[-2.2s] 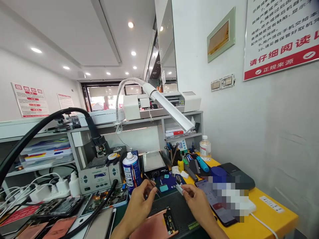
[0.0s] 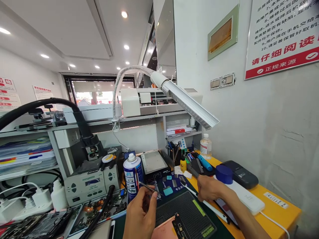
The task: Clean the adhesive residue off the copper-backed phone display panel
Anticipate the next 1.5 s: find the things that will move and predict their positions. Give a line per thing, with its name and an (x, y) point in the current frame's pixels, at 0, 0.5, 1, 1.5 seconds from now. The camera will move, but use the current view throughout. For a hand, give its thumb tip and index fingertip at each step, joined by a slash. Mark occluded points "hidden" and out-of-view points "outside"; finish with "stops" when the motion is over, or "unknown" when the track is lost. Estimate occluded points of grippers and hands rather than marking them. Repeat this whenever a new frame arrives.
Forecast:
thin metal scraper tool: (148, 188) (146, 187) (146, 186) (156, 193)
slim white tool: hidden (170, 181) (171, 182) (190, 181)
left hand: (157, 191)/(156, 192) (154, 189)/(154, 189) (155, 188)/(153, 191) (161, 193)/(162, 199)
right hand: (194, 185)/(195, 184) (175, 181)/(174, 178) (172, 176)/(172, 176) (161, 201)/(164, 202)

